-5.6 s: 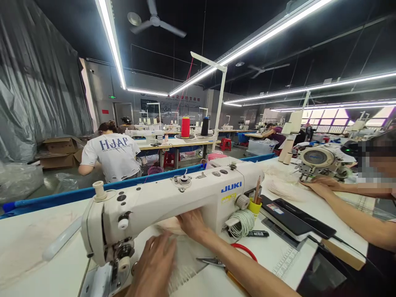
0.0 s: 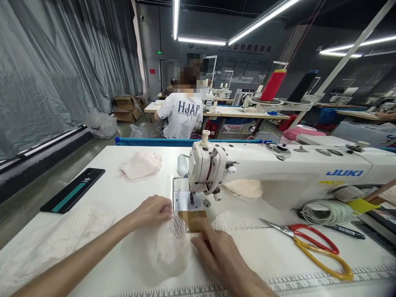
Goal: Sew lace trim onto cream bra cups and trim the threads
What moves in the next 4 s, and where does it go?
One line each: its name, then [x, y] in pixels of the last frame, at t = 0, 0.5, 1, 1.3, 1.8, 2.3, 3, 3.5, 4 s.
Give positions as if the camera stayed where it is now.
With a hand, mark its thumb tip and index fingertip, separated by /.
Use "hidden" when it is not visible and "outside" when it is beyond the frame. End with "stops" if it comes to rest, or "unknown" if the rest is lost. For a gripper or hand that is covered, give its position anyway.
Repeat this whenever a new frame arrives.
cream lace bra cup: [170, 241] [173, 250] [172, 251] [188, 245] [184, 245] [192, 245] [187, 244] [174, 248] [170, 240]
sheer white mesh piece: [155, 252] [166, 254] [168, 255] [185, 253] [186, 255] [190, 252] [189, 251] [181, 250] [181, 241]
cream lace fabric pieces: [244, 235] [244, 235] [244, 235] [246, 240] [255, 229] [276, 232] [271, 231] stops
left hand: [172, 211]/[167, 216] [174, 213]/[166, 217] [175, 213]/[166, 218] [185, 210]/[181, 218] [181, 216]/[185, 217] [183, 216]/[182, 225] [182, 214]/[185, 215] [181, 219]/[180, 213] [183, 220]/[180, 211]

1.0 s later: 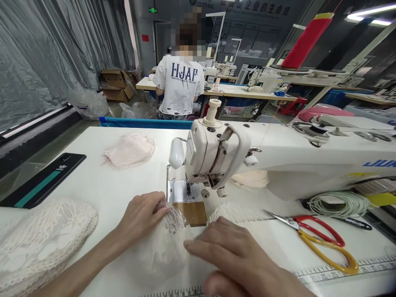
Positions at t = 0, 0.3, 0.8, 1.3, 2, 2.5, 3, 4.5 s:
cream lace bra cup: [166, 241] [184, 235] [180, 236] [188, 234] [183, 234] [171, 237] [169, 229] [179, 230]
sheer white mesh piece: [158, 256] [179, 253] [179, 256] [184, 252] [183, 253] [173, 251] [174, 238] [179, 250]
cream lace fabric pieces: [241, 223] [248, 236] [263, 228] [284, 228] [275, 223] stops
left hand: [168, 206]/[157, 213] [179, 203]/[174, 212] [175, 211]/[179, 211] [177, 211]/[175, 220] [176, 208]/[179, 209] [175, 213]/[174, 204] [177, 212]/[175, 201] [175, 210]/[184, 220]
right hand: [206, 283]/[194, 251] [232, 232]/[224, 221] [194, 219]/[193, 217] [249, 215]/[239, 205] [197, 213]/[187, 206] [190, 233]/[186, 233] [175, 268]/[192, 235] [182, 238]/[187, 222]

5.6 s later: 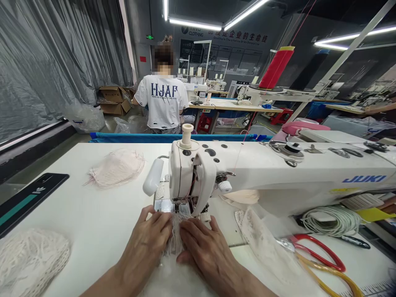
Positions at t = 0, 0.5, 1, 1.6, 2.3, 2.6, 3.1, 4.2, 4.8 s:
cream lace bra cup: [174, 246] [174, 239] [178, 240] [180, 239] [179, 238] [179, 238] [179, 237] [173, 226] [174, 211]
sheer white mesh piece: [168, 271] [169, 264] [183, 280] [184, 277] [184, 278] [184, 266] [184, 265] hidden hidden
left hand: [171, 223]/[176, 235] [173, 218]/[175, 231] [183, 278]/[180, 265] [184, 279]/[181, 258] [175, 260]/[182, 265] [175, 271]/[185, 269] [175, 276]/[186, 266] [184, 263]/[182, 253] [176, 220]/[178, 222]
right hand: [173, 251]/[181, 238] [175, 242]/[181, 227] outside/[184, 272] [190, 263]/[183, 268] [195, 266]/[186, 269] [199, 272]/[192, 280] [199, 273]/[192, 281] [178, 286]/[182, 228] [179, 228]/[184, 207]

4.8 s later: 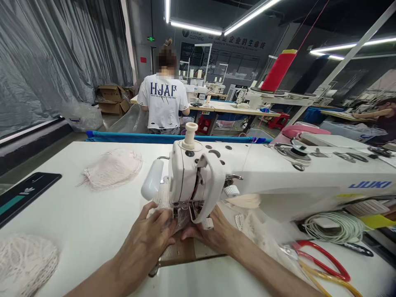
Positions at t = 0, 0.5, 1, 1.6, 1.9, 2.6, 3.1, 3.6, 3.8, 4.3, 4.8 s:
cream lace bra cup: [172, 216] [173, 218] [171, 215] [164, 209] [163, 203] outside outside hidden hidden hidden hidden
left hand: [174, 226]/[177, 227] [175, 237]/[179, 231] [170, 236]/[178, 231] [168, 235]/[176, 229] [168, 224]/[173, 222] unknown
right hand: [178, 234]/[183, 212] [183, 253]/[190, 234] [179, 261]/[190, 243] [174, 267]/[184, 239] [177, 250]/[182, 225] outside/[159, 294] outside/[162, 278] unknown

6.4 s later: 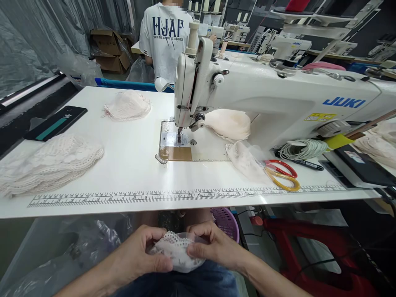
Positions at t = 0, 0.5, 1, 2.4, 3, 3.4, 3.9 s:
cream lace bra cup: [178, 252] [177, 252] [185, 254] [176, 248] [183, 251] [176, 251] [163, 181]
left hand: [180, 262]/[178, 258] [184, 252]/[175, 262] [189, 241]/[188, 245] [188, 238]/[182, 246] [190, 253]/[175, 264] [196, 248]/[176, 251] [179, 165]/[168, 169]
right hand: [187, 252]/[191, 256] [184, 255]/[188, 259] [207, 264]/[199, 256] [190, 267]/[190, 252] [196, 266]/[194, 266] [189, 247]/[181, 247] [184, 180]/[179, 184]

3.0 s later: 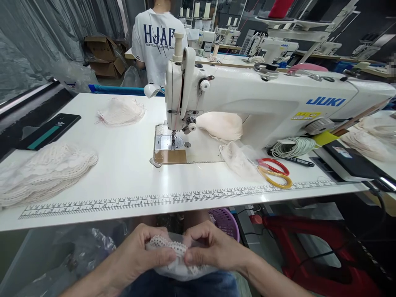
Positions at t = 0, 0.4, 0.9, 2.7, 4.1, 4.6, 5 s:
cream lace bra cup: [177, 255] [170, 255] [156, 186] [171, 147] [168, 139] [168, 134] [158, 171]
left hand: [183, 256]/[170, 268] [189, 251]/[170, 255] [172, 169]/[161, 173] [172, 138]/[180, 140] [174, 152]/[176, 157] [167, 148]/[174, 148] unknown
right hand: [189, 269]/[190, 269] [183, 250]/[175, 250] [177, 183]/[172, 188] [176, 150]/[176, 148] [176, 155]/[179, 155] [175, 155]/[178, 149] [173, 166]/[176, 152]

